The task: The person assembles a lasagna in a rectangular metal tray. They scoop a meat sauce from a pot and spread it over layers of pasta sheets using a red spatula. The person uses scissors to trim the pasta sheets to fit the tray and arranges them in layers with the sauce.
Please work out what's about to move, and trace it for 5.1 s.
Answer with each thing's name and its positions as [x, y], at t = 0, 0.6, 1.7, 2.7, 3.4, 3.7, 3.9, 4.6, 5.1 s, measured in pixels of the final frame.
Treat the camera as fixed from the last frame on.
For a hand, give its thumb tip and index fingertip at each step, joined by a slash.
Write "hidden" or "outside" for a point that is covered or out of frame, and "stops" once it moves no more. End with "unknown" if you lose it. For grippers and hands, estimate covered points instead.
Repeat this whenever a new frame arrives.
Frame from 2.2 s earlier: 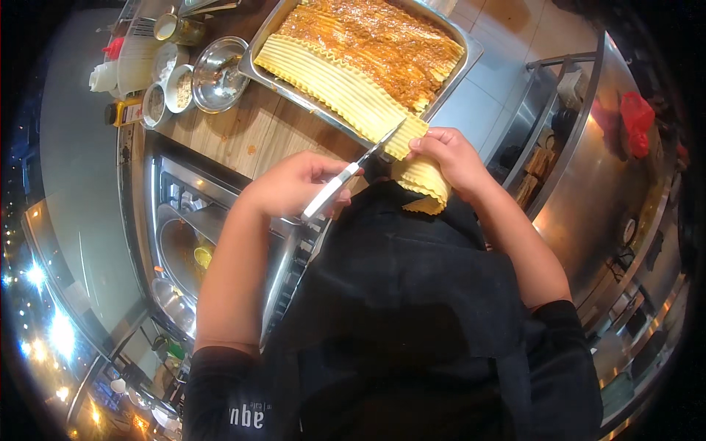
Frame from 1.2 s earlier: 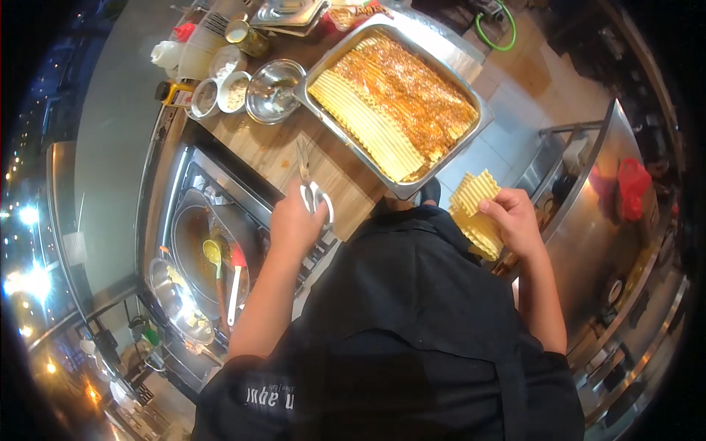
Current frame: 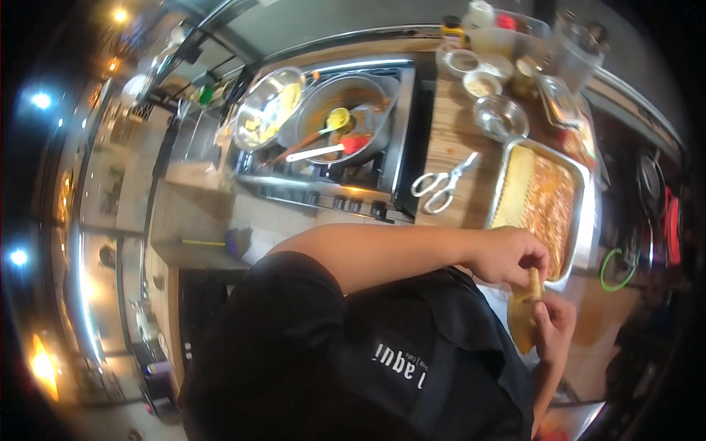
ridged lasagna sheet: [523, 320] [473, 223] [582, 263] hidden [680, 174] hidden [662, 225] [530, 218] [533, 220]
ridged lasagna sheet: hidden hidden hidden hidden [569, 285] [542, 271] [531, 279] [495, 279] [498, 277]
left hand: [524, 286]/[538, 274] [274, 100]/[268, 91] [608, 240]/[618, 234] unknown
right hand: [530, 304]/[528, 306] [485, 237]/[509, 199] [569, 285]/[584, 260] [600, 232]/[581, 209] [600, 280]/[578, 245] [588, 279]/[562, 228] [576, 298]/[567, 257] [519, 264]/[505, 270] [518, 260]/[504, 274]

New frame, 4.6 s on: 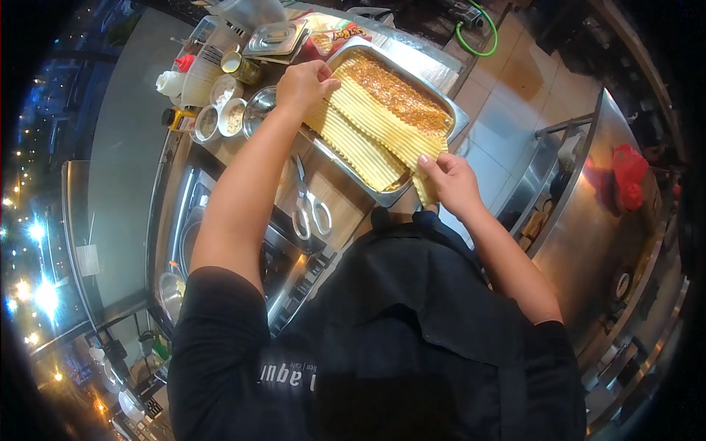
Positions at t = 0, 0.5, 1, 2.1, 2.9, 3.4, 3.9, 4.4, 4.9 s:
white-handled kitchen scissors: [306, 196] [306, 196] [306, 196] [306, 199] [312, 237] [373, 214] [379, 210] [383, 204] [388, 199]
ridged lasagna sheet: [426, 190] [424, 186] [480, 213] [441, 180] [452, 170] [455, 171] [453, 169] [454, 164] [452, 170]
left hand: [338, 83]/[326, 76] [349, 91]/[333, 79] [403, 141]/[382, 105] [327, 217]/[302, 204] [327, 250]/[326, 225] [360, 237]/[369, 224] [374, 231]/[377, 222] [381, 227]/[381, 219] [385, 224]/[386, 215]
right hand: [421, 157]/[422, 173] [416, 158]/[426, 177] [466, 194]/[468, 188] [433, 175]/[427, 162] [440, 166]/[441, 148] [438, 165]/[439, 150] [437, 165]/[438, 152] stops

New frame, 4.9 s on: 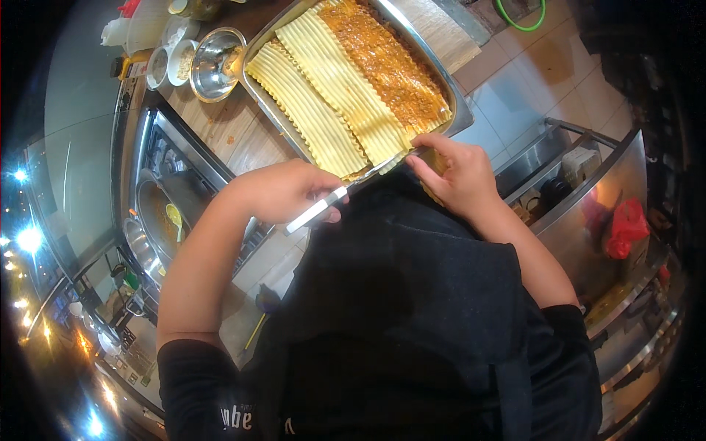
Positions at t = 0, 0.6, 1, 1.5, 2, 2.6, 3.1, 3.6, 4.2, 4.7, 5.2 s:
white-handled kitchen scissors: [342, 193] [346, 189] [346, 190] [345, 189] [349, 186] [305, 198] [268, 165] stops
ridged lasagna sheet: [432, 171] [432, 172] [433, 172] [426, 178] [424, 181] [444, 194] [489, 192] [503, 206] [498, 195] [450, 213] [379, 219]
left hand: [335, 220]/[341, 202] [342, 217]/[348, 203] [341, 217]/[347, 206] [336, 216]/[346, 201] [345, 216]/[354, 204] [306, 223]/[318, 203] [295, 145]/[284, 134] [333, 129]/[311, 89] [342, 143]/[289, 80] [415, 214]/[415, 188] [129, 270]/[123, 268]
right hand: [412, 161]/[418, 145] [413, 160]/[419, 145] [416, 158]/[421, 143] [409, 149]/[419, 148] [414, 146]/[418, 147] [443, 162]/[445, 160] [488, 169]/[490, 167] [498, 179]/[500, 175] [489, 174]/[489, 172] [442, 178]/[439, 173] [395, 206]/[375, 191]

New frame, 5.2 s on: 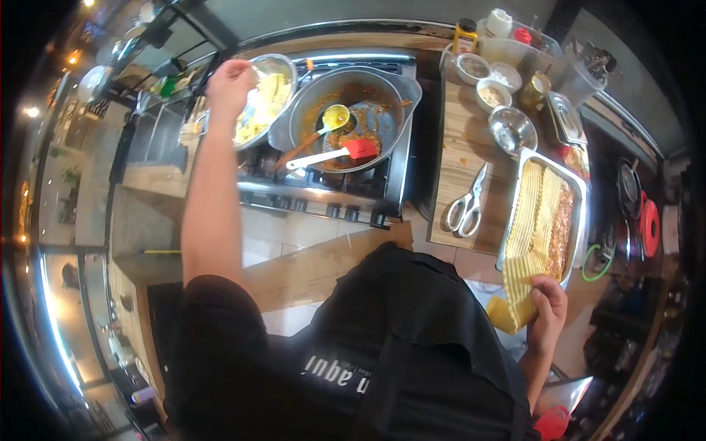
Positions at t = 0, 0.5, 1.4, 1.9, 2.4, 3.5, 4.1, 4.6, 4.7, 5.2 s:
white-handled kitchen scissors: [473, 198] [473, 198] [473, 198] [473, 198] [473, 198] [457, 201] [436, 200] [514, 269] stops
ridged lasagna sheet: [516, 295] [478, 269] [547, 275] [560, 262] [552, 236] stops
left hand: [253, 73]/[250, 64] [445, 215]/[457, 195] [471, 239]/[474, 225] [575, 220]/[569, 214] [560, 191]/[556, 178] [451, 224]/[449, 197] [442, 220]/[437, 200] [517, 279]/[513, 278] stops
right hand: [535, 295]/[534, 281] [494, 278]/[490, 261] [544, 286]/[550, 275] [540, 304]/[548, 279] [547, 272]/[540, 275] [547, 283]/[548, 278] [550, 286]/[557, 283] [552, 285]/[562, 280] [551, 286]/[563, 279] [548, 285]/[567, 277]

